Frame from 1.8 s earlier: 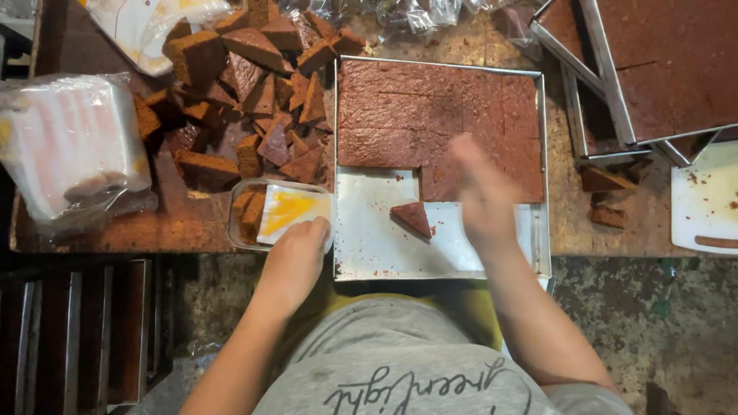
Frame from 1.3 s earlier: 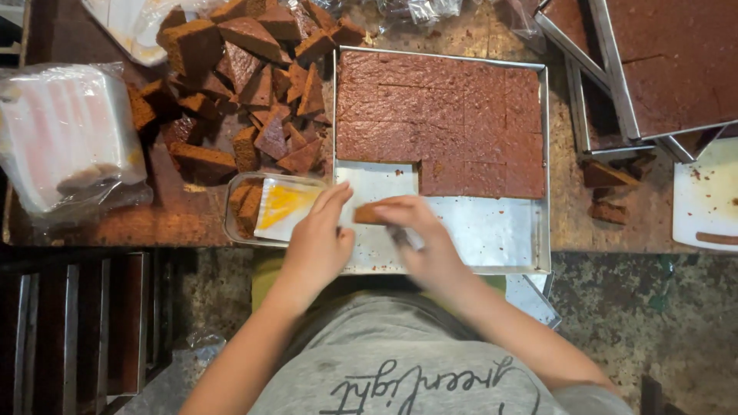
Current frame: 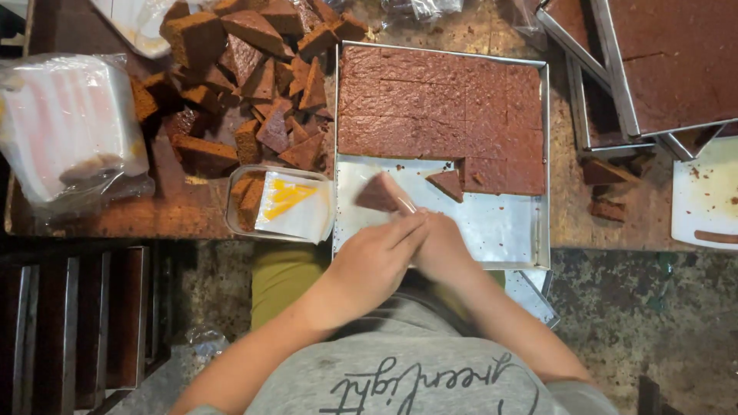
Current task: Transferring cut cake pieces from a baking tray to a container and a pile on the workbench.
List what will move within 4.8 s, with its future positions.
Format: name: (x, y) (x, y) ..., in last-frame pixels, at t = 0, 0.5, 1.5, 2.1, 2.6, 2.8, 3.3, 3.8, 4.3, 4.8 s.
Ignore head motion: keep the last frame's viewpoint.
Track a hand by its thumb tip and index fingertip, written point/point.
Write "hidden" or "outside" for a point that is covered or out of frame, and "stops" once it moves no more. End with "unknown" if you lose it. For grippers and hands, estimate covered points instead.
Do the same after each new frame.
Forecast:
triangular brown cake piece: (447, 183) (440, 182) (411, 186) hidden hidden hidden hidden hidden hidden hidden
triangular brown cake piece: hidden hidden (473, 179) (482, 177) (349, 214) hidden hidden hidden hidden hidden
triangular brown cake piece: hidden hidden hidden hidden (467, 192) (467, 192) (467, 192) (405, 191) (379, 193) hidden
small clear bag with yellow print: hidden (299, 205) (415, 184) hidden hidden hidden hidden hidden hidden hidden
small clear bag with yellow print: hidden hidden hidden hidden hidden hidden (292, 199) (298, 200) (385, 195) hidden
left hand: (396, 241)/(421, 213) (315, 227)/(316, 224) (406, 269)/(427, 237) (321, 226)/(323, 218) (346, 230)/(365, 191) (373, 235)/(395, 205) (321, 225)/(324, 213) (329, 217)/(319, 215) (390, 243)/(411, 220) (321, 224)/(323, 221)
right hand: (411, 230)/(383, 184) (430, 198)/(436, 169) (412, 207)/(421, 203) (475, 201)/(482, 186) (380, 240)/(352, 212) (383, 240)/(379, 236) (506, 157)/(517, 121) (422, 199)/(415, 174) (400, 223)/(393, 227) (515, 189)/(528, 175)

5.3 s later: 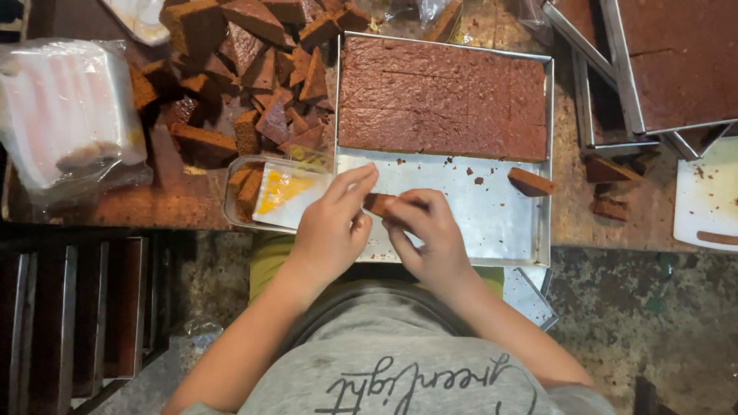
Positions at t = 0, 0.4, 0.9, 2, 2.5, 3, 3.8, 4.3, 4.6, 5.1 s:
triangular brown cake piece: (378, 205) (377, 196) (374, 184) hidden hidden hidden hidden hidden hidden hidden
triangular brown cake piece: (529, 182) (529, 182) (529, 182) (357, 195) hidden hidden hidden hidden hidden hidden
triangular brown cake piece: hidden hidden hidden (353, 134) (354, 131) (403, 179) hidden hidden hidden hidden
triangular brown cake piece: hidden hidden hidden hidden hidden (394, 206) (394, 206) (346, 204) (349, 190) (401, 139)
small clear bag with yellow print: (314, 165) (317, 162) (388, 188) hidden hidden hidden hidden hidden hidden hidden
small clear bag with yellow print: hidden hidden hidden hidden hidden hidden (290, 195) (299, 185) (300, 148) (401, 142)
left hand: (357, 217)/(375, 177) (359, 212)/(371, 173) (404, 249)/(428, 213) (346, 212)/(360, 174) (319, 223)/(316, 223) (320, 221)/(326, 209) (317, 230)/(318, 221) (328, 228)/(344, 190) (334, 203)/(348, 174) (342, 215)/(339, 195)
right hand: (387, 223)/(392, 200) (386, 223)/(370, 189) (388, 208)/(377, 172) (374, 216)/(355, 188) (368, 148)/(360, 88) (410, 184)/(414, 162) (431, 178)/(422, 140) (369, 229)/(345, 202) (370, 226)/(346, 208) (426, 173)/(408, 137)

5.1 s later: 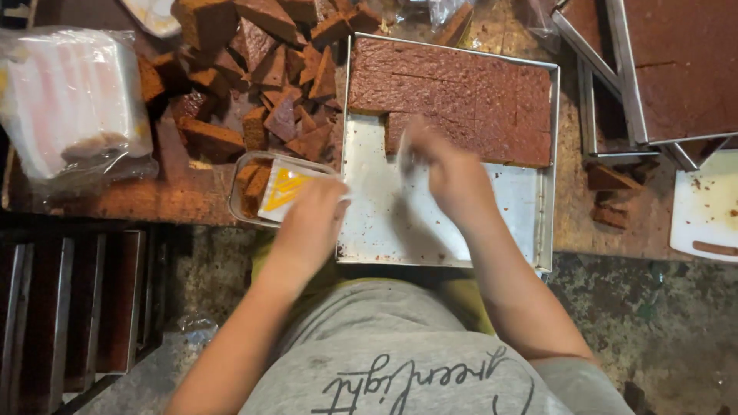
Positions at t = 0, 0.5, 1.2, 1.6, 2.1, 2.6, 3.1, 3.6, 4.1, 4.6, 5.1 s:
triangular brown cake piece: hidden hidden (415, 176) (428, 160) (378, 169) hidden hidden hidden hidden hidden hidden
triangular brown cake piece: hidden hidden hidden hidden (443, 140) (440, 132) (363, 178) hidden hidden hidden hidden
triangular brown cake piece: hidden hidden hidden hidden hidden hidden (434, 170) (425, 172) (359, 197) hidden hidden
triangular brown cake piece: hidden hidden hidden hidden hidden hidden (483, 146) (483, 146) (483, 146) (483, 146) (428, 154)
small clear bag with yellow print: hidden (298, 189) (466, 82) hidden hidden hidden hidden hidden hidden hidden hidden
small clear bag with yellow print: hidden hidden hidden (301, 192) (389, 171) hidden hidden hidden hidden hidden hidden
left hand: (351, 214)/(349, 194) (324, 216)/(332, 204) (333, 220)/(345, 209) (318, 207)/(317, 200) (384, 226)/(407, 198) (331, 215)/(328, 214) (384, 225)/(405, 192) (325, 223)/(324, 221) (346, 218)/(357, 171) (313, 224)/(328, 206) (326, 210)/(340, 184)
right hand: (436, 175)/(419, 139) (412, 172)/(416, 151) (476, 170)/(471, 129) (412, 175)/(424, 151) (398, 210)/(377, 171) (429, 165)/(432, 148) (392, 221)/(381, 197) (413, 201)/(415, 160) (396, 226)/(361, 189) (510, 92)/(534, 81) (438, 177)/(443, 157)

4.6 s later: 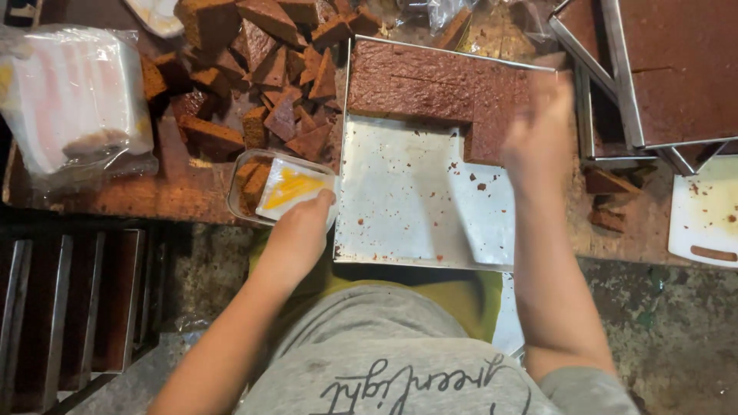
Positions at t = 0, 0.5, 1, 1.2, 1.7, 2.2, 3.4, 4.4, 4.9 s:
triangular brown cake piece: (483, 146) (428, 151) (483, 135) hidden hidden hidden hidden hidden hidden
triangular brown cake piece: hidden (493, 155) (493, 155) (493, 155) (372, 190) (360, 188) (387, 165) hidden hidden
small clear bag with yellow print: hidden hidden hidden (300, 188) (302, 181) (295, 127) (394, 174) hidden hidden
left hand: (313, 221)/(328, 203) (326, 206)/(340, 180) (353, 208)/(361, 190) (326, 223)/(324, 215) (339, 209)/(356, 173) (308, 182)/(319, 132) (384, 231)/(407, 213) (357, 231)/(369, 206) (329, 215)/(330, 212)
right hand: (510, 91)/(533, 81) (437, 175)/(443, 156) (491, 166)/(491, 148) (536, 117)/(565, 103) (395, 209)/(375, 175) (403, 187)/(405, 174) (415, 187)/(404, 162) (368, 227)/(355, 207) (513, 161)/(540, 156)

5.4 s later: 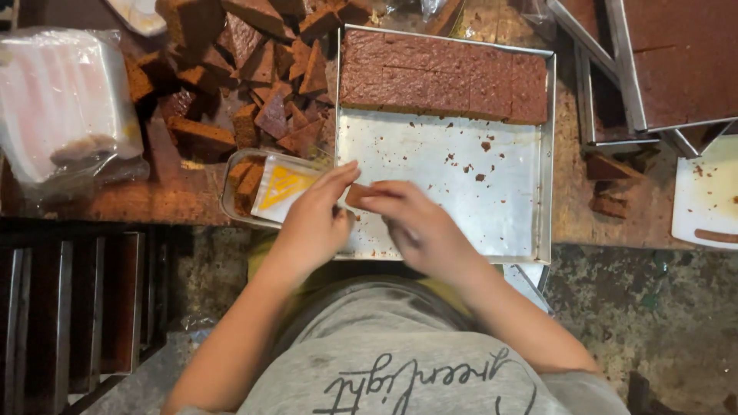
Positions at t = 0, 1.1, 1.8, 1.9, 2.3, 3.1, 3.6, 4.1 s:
triangular brown cake piece: hidden (500, 155) (432, 188) (439, 183) (440, 185) hidden hidden hidden
triangular brown cake piece: hidden hidden hidden hidden (403, 215) (403, 215) (354, 213) (510, 153)
small clear bag with yellow print: hidden hidden hidden hidden hidden (292, 192) (387, 174) (519, 149)
left hand: (344, 213)/(360, 177) (324, 214)/(316, 214) (305, 227)/(308, 221) (314, 229)/(315, 222) (354, 226)/(365, 207) (316, 224)/(315, 220) (345, 223)/(358, 188) (320, 221)/(322, 214)
right hand: (391, 216)/(365, 191) (506, 129)/(533, 138) (423, 207)/(431, 175) (447, 199)/(452, 169) (445, 200)/(458, 188) (432, 193)/(453, 142) (371, 236)/(354, 208) (437, 184)/(426, 168)

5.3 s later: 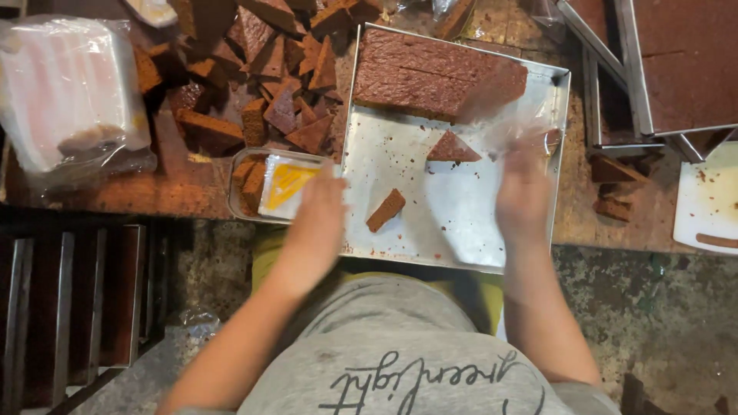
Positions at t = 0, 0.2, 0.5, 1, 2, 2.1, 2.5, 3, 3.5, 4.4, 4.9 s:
triangular brown cake piece: (452, 149) (452, 149) (452, 149) (452, 149) (452, 149) (452, 149) (429, 125) (422, 188) hidden hidden hidden
triangular brown cake piece: (550, 141) (550, 141) (550, 141) (550, 141) (550, 141) (550, 141) (550, 141) (550, 141) (525, 162) hidden hidden
brown cake piece: (386, 210) (386, 210) (390, 175) (393, 160) hidden hidden hidden hidden hidden hidden hidden
brown cake chunk: hidden hidden hidden hidden hidden hidden (512, 82) (512, 82) (512, 82) (492, 142) (412, 190)
small clear bag with yellow print: (541, 143) (542, 143) (542, 143) (542, 143) (542, 143) (542, 143) (542, 143) (542, 143) (522, 157) hidden hidden
left hand: (331, 220)/(352, 196) (330, 213)/(325, 208) (320, 196)/(317, 187) (383, 228)/(413, 200) (327, 211)/(324, 210) (333, 208)/(326, 206) (316, 208)/(329, 183) (390, 214)/(411, 196) (319, 218)/(328, 206) (309, 193)/(321, 197) (346, 211)/(345, 199)
right hand: (507, 159)/(511, 147) (490, 153)/(506, 122) (387, 182)/(393, 162) (387, 199)/(383, 163) (558, 130)/(583, 98) (521, 132)/(534, 101) (428, 140)/(426, 113) (425, 173)/(412, 191) (543, 153)/(544, 157) (485, 167)/(497, 123) (412, 190)/(429, 170)

